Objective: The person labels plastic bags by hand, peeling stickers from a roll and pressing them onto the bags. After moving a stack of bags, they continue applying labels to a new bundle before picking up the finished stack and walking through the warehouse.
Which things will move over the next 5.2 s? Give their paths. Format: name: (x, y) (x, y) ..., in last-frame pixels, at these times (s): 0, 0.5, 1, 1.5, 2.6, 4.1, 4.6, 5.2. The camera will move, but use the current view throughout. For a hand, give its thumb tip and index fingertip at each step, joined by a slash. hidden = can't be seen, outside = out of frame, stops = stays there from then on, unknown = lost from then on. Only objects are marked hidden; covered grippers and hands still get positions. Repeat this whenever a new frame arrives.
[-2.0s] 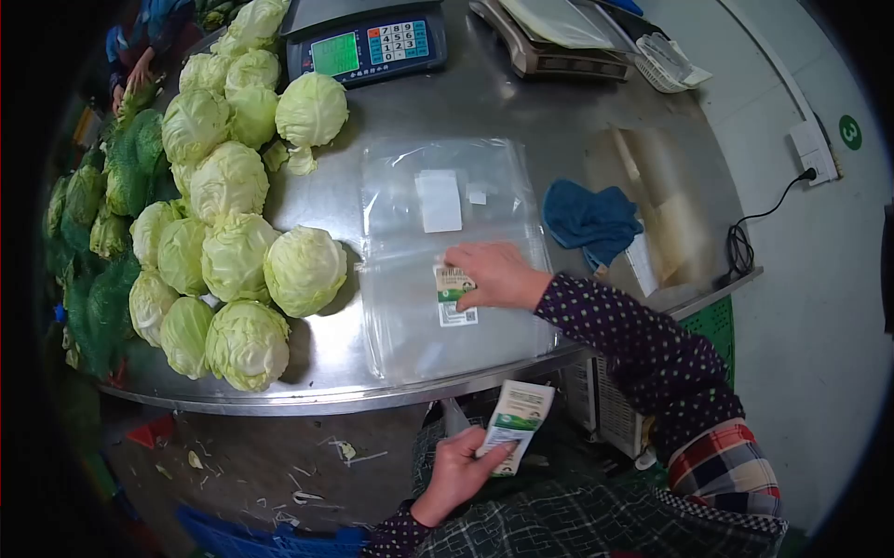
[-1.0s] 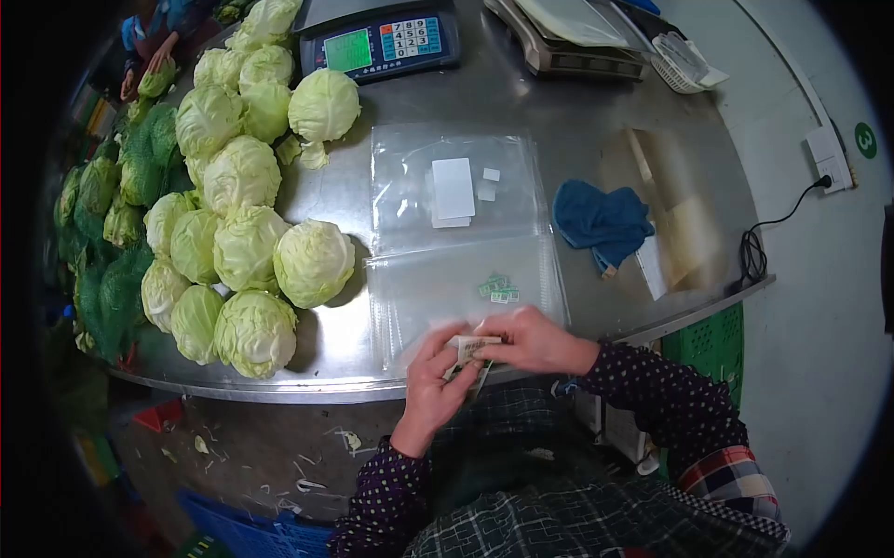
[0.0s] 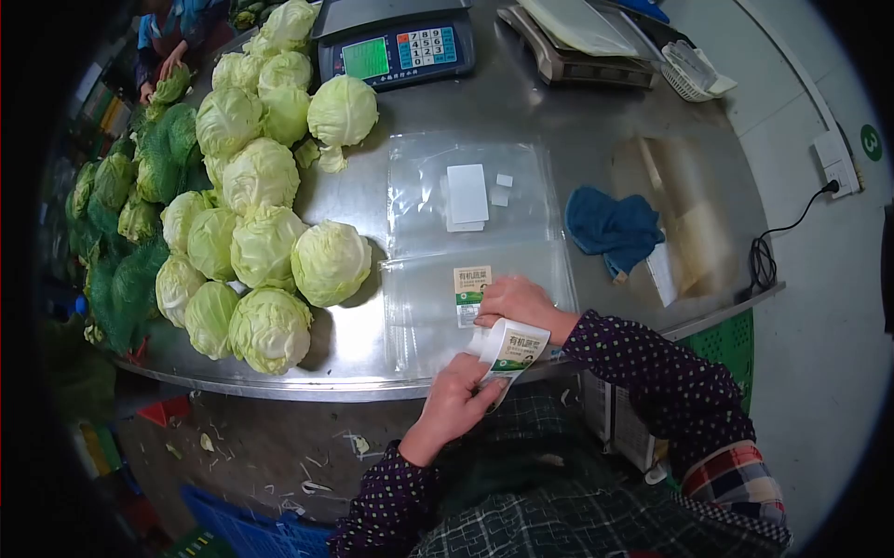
strip of sticker labels: (508, 354) (477, 349) (474, 390) (520, 395) (496, 398) (488, 405) (483, 347) (472, 371)
green and white sticker: hidden (482, 337) (476, 286) (476, 291) hidden hidden hidden hidden
left hand: (503, 386)/(502, 372) (481, 361)/(479, 348) (476, 405)/(469, 408) (511, 423)/(512, 408) (498, 414)/(496, 403) (490, 420)/(492, 412) (480, 370)/(475, 359) (478, 371)/(474, 363)
right hand: (480, 328)/(485, 319) (487, 321)/(485, 307) (474, 286)/(475, 263) (481, 335)/(483, 316) (476, 294)/(476, 259) (461, 302)/(457, 265) (484, 316)/(484, 307) (480, 348)/(476, 336)

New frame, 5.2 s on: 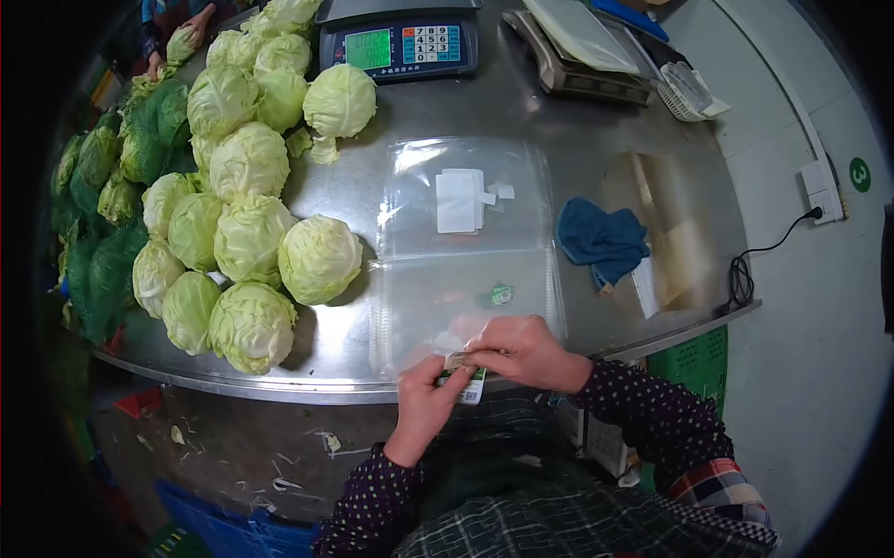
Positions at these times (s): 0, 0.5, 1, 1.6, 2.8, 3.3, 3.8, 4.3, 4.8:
strip of sticker labels: (464, 377) (464, 395) (470, 348) (473, 392) (472, 346) (462, 386) (509, 382) (472, 355) (466, 393)
green and white sticker: (465, 377) (465, 289) hidden hidden hidden hidden hidden hidden hidden
green and white sticker: hidden hidden hidden hidden (476, 336) (480, 302) (467, 298) hidden hidden
green and white sticker: hidden hidden hidden hidden hidden hidden hidden (474, 348) (470, 285)
clear plastic bag: (468, 307) (468, 307) (466, 200) (468, 199) hidden hidden hidden hidden hidden
left hand: (468, 377)/(463, 368) (470, 409)/(466, 395) (470, 368)/(468, 353) (475, 403)/(470, 401) (473, 366)/(470, 365) (462, 406)/(459, 397) (493, 414)/(491, 402) (476, 370)/(474, 351) (479, 410)/(477, 401)
right hand: (474, 355)/(470, 342) (472, 335)/(468, 296) (531, 162)/(538, 152) (489, 288)/(486, 265) (482, 297)/(483, 279) (484, 288)/(484, 269) (477, 333)/(478, 322) (481, 343)/(476, 326) (474, 284)/(478, 263)

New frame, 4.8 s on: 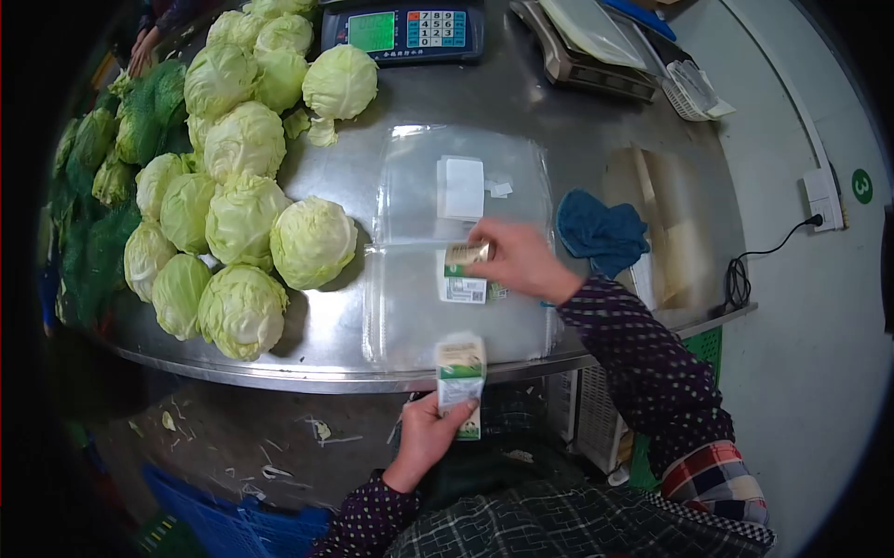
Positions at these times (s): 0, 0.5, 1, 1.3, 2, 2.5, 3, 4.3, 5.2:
strip of sticker labels: (460, 385) (491, 352) (470, 338) (465, 352) (505, 409) (493, 363) (470, 359) (424, 319) (485, 331)
green and white sticker: hidden hidden hidden (469, 343) (463, 289) (463, 288) hidden hidden hidden
green and white sticker: hidden hidden hidden hidden hidden hidden (471, 348) (481, 284) hidden
clear plastic bag: (461, 307) (461, 307) (462, 181) (463, 186) (463, 186) (463, 186) hidden hidden hidden
left hand: (472, 403)/(471, 393) (480, 387)/(479, 373) (469, 356)/(467, 350) (465, 355)/(465, 337) (493, 437)/(489, 425) (472, 382)/(471, 368) (471, 356)/(464, 343) (410, 340)/(402, 346) (467, 359)/(463, 354)
right hand: (471, 272)/(476, 251) (468, 326)/(471, 307) (515, 189)/(518, 189) (478, 338)/(471, 324) (460, 288)/(466, 261) (473, 311)/(478, 307) (480, 345)/(473, 327) (601, 244)/(609, 233) (521, 264)/(524, 243)

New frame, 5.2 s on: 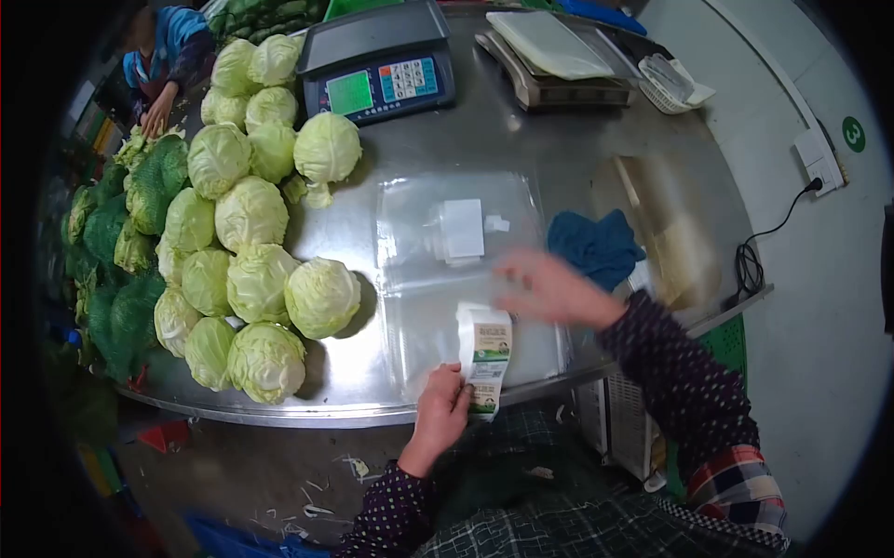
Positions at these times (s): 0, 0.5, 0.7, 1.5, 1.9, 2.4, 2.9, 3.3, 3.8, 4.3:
strip of sticker labels: (485, 360) (480, 407) (465, 402) (513, 394) (480, 380) (476, 408) (474, 416) (474, 418) (492, 417) (484, 366)
green and white sticker: (490, 350) (481, 407) (465, 399) (476, 319) hidden hidden hidden hidden hidden hidden
green and white sticker: hidden hidden hidden hidden (483, 363) (478, 408) (474, 416) (474, 418) (478, 316) hidden
clear plastic bag: hidden hidden hidden hidden hidden (467, 334) (467, 334) (467, 334) (467, 334) (454, 235)
left hand: (471, 388)/(466, 384) (477, 405)/(474, 400) (476, 408)/(471, 395) (502, 428)/(495, 421) (478, 388)/(475, 373) (477, 408)/(468, 410) (471, 407)/(466, 407) (472, 406)/(470, 406) (491, 440)/(491, 425) (476, 387)/(471, 386)
right hand: (501, 296)/(502, 277) (485, 392)/(480, 378) (473, 397)/(465, 384) (486, 349)/(492, 339) (489, 340)/(485, 327) (476, 368)/(475, 357) (474, 385)/(473, 375) (486, 389)/(479, 382) (488, 325)/(486, 284) (504, 198)/(513, 193)

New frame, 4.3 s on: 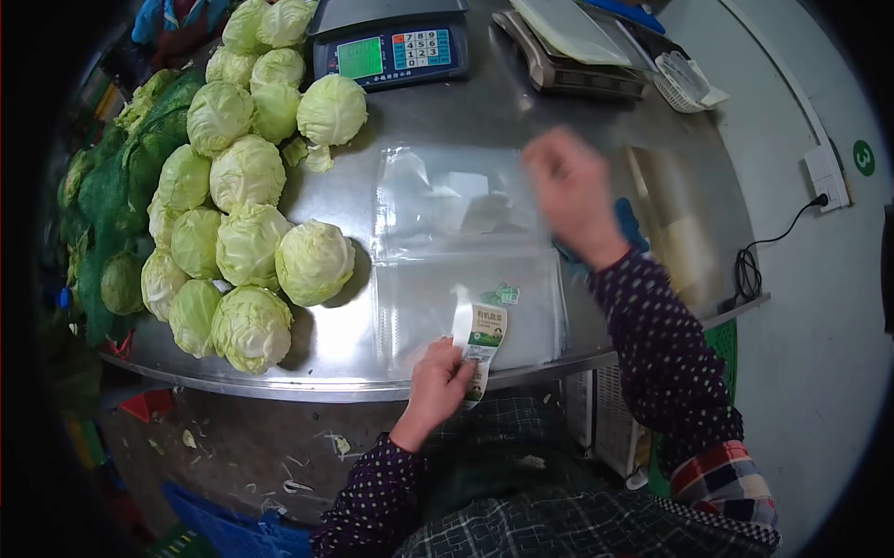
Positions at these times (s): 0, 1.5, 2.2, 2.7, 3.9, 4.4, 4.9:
strip of sticker labels: (479, 345) (477, 345) (469, 389) (497, 399) (494, 406) (501, 356) (476, 356)
clear plastic bag: (469, 307) (460, 199) (462, 203) (462, 203) hidden hidden hidden
left hand: (470, 367)/(465, 366) (470, 371)/(465, 365) (474, 409)/(474, 394) (487, 429)/(491, 413) (492, 422)/(491, 413) (491, 381)/(483, 374) (474, 366)/(475, 349)
right hand: (518, 166)/(527, 163) (514, 217)/(516, 202) (494, 295)/(498, 276) (479, 351)/(478, 323) (468, 301)/(472, 266) (482, 321)/(483, 311) (487, 354)/(482, 340)

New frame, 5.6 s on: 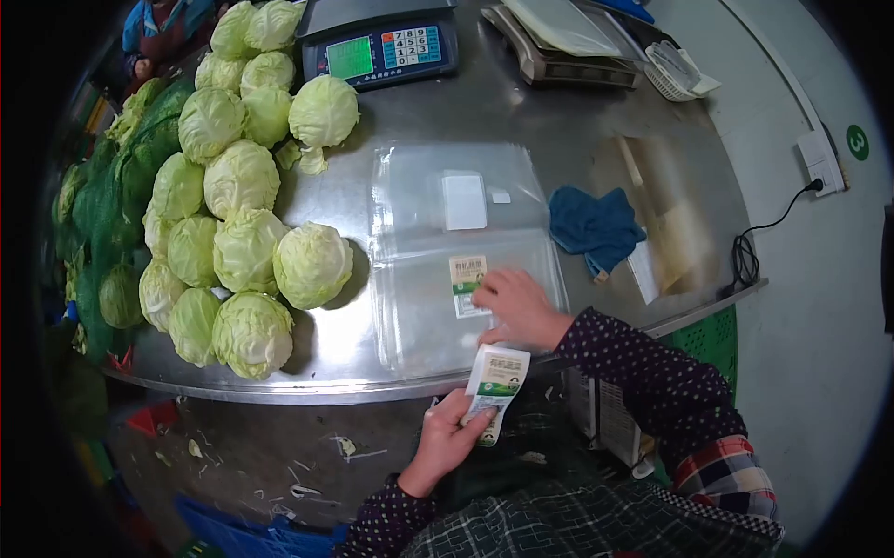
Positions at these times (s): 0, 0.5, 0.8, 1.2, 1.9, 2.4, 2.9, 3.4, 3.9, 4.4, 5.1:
strip of sticker labels: (493, 389) (485, 340) (479, 351) (465, 375) (496, 347) (479, 346) (472, 386) (501, 389) (482, 353) (498, 348) (470, 375)
green and white sticker: hidden hidden (484, 343) (479, 295) (463, 291) hidden hidden hidden hidden hidden hidden
green and white sticker: hidden hidden hidden hidden hidden (481, 339) (473, 383) (560, 329) (469, 288) (467, 290) hidden
clear plastic bag: (468, 301) (464, 194) (458, 198) (458, 198) (458, 198) hidden hidden hidden hidden hidden hidden
left hand: (493, 411)/(493, 398) (482, 357)/(482, 344) (481, 361)/(479, 349) (468, 388)/(467, 382) (486, 374)/(485, 361) (477, 362)/(477, 350) (477, 384)/(471, 382) (489, 425)/(484, 412) (484, 392)/(484, 370) (484, 386)/(485, 372) (479, 379)/(475, 372)
right hand: (486, 338)/(478, 303) (497, 189)/(498, 191) (487, 337)/(485, 324) (481, 276)/(478, 259) (475, 323)/(480, 316) (487, 281)/(484, 262) (488, 354)/(483, 345) (564, 308)/(563, 304) (470, 293)/(469, 263) (473, 320)/(481, 308) (485, 335)/(478, 321)

